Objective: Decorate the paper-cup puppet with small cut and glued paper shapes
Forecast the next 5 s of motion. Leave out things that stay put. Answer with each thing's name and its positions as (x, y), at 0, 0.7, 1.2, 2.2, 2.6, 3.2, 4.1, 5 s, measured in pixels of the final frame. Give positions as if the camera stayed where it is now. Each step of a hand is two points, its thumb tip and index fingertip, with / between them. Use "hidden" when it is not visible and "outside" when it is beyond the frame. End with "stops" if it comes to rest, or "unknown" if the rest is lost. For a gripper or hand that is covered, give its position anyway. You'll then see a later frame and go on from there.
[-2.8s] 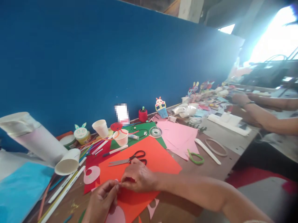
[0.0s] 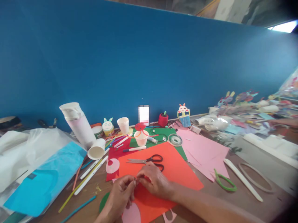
black-handled scissors: (146, 162) (146, 162) (146, 162) (146, 162) (146, 162) (146, 162) (149, 166) (150, 174)
right hand: (141, 178)/(138, 179) (140, 181)/(138, 181) (141, 179)/(139, 177) (141, 182)/(137, 181) (141, 182)/(136, 183) (147, 165)/(146, 163) (153, 164)/(149, 163) (158, 148)/(155, 144)

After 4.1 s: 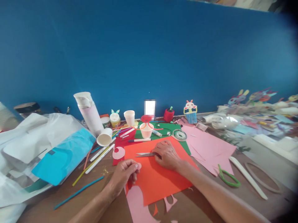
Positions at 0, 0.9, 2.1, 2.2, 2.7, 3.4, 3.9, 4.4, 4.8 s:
small pink paper circle: (139, 166) (139, 166) (139, 166) (139, 165) (144, 171) (143, 172) (139, 164) (138, 161) (138, 161)
white glue stick: (157, 133) (157, 133) (156, 148) (151, 154) (144, 163) (149, 159) (152, 157) (148, 163) (148, 162)
left hand: (138, 164)/(138, 169) (138, 164)/(139, 169) (138, 163)/(139, 169) (138, 163)/(140, 168) (144, 170)/(145, 176) (142, 169)/(142, 174) (138, 163)/(140, 166) (136, 160)/(138, 159) (137, 163)/(141, 160)
right hand: (157, 155)/(153, 154) (163, 141)/(160, 137) (163, 144)/(162, 139) (158, 149)/(156, 144) (148, 159)/(143, 158) (146, 167)/(139, 164) (152, 161)/(148, 156) (149, 168)/(146, 161) (149, 166)/(147, 160)

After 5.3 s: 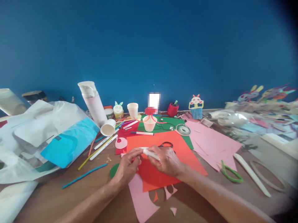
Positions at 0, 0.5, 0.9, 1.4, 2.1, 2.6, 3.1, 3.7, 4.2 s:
left hand: (140, 157)/(146, 151) (139, 158)/(146, 152) (142, 157)/(145, 152) (142, 156)/(145, 152) (143, 155)/(146, 154) (139, 149)/(141, 156) (140, 151)/(141, 154) (141, 152)/(143, 151) (141, 152)/(143, 150)

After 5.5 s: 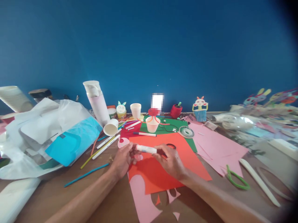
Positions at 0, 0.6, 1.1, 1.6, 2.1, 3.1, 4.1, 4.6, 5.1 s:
small pink paper circle: (134, 147) (136, 147) (137, 148) (138, 148) (136, 149) (143, 155) (142, 154) (142, 155) (144, 157)
white glue stick: (147, 149) (148, 148) (149, 144) (150, 144) (151, 143) (142, 149) (139, 149) (141, 149) (143, 151)
left hand: (134, 144)/(137, 146) (137, 146)/(138, 148) (137, 147)/(138, 149) (137, 147)/(138, 149) (135, 147)/(137, 149) (143, 156)/(147, 156) (141, 153)/(143, 154) (142, 155)/(145, 156) (144, 156)/(146, 159)
right hand: (156, 154)/(155, 150) (156, 152)/(156, 150) (157, 145)/(158, 149) (157, 146)/(157, 146) (156, 147)/(157, 146) (149, 157)/(148, 155) (152, 159)/(147, 156) (146, 163)/(147, 155) (148, 161)/(147, 167)

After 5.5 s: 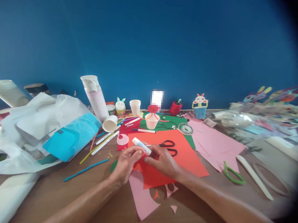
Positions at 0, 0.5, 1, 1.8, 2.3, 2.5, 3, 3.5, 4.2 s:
small pink paper circle: (143, 152) (142, 152) (142, 152) (142, 152) (135, 144) (130, 143) (134, 144) (137, 144) (138, 142)
white glue stick: (142, 146) (142, 146) (141, 146) (142, 146) (150, 138) (150, 143) (146, 148) (148, 147) (149, 145)
left hand: (143, 151)/(145, 154) (142, 151)/(145, 153) (142, 152)/(144, 154) (143, 152)/(145, 154) (134, 144)/(136, 144) (131, 142)/(133, 142) (135, 145)/(137, 143) (135, 146)/(139, 143) (135, 146)/(138, 140)
right hand: (146, 156)/(147, 156) (148, 154)/(148, 158) (151, 150)/(147, 161) (152, 149)/(148, 160) (156, 144)/(152, 141) (156, 149)/(153, 144) (153, 153)/(149, 148) (154, 152)/(152, 145) (154, 150)/(152, 144)

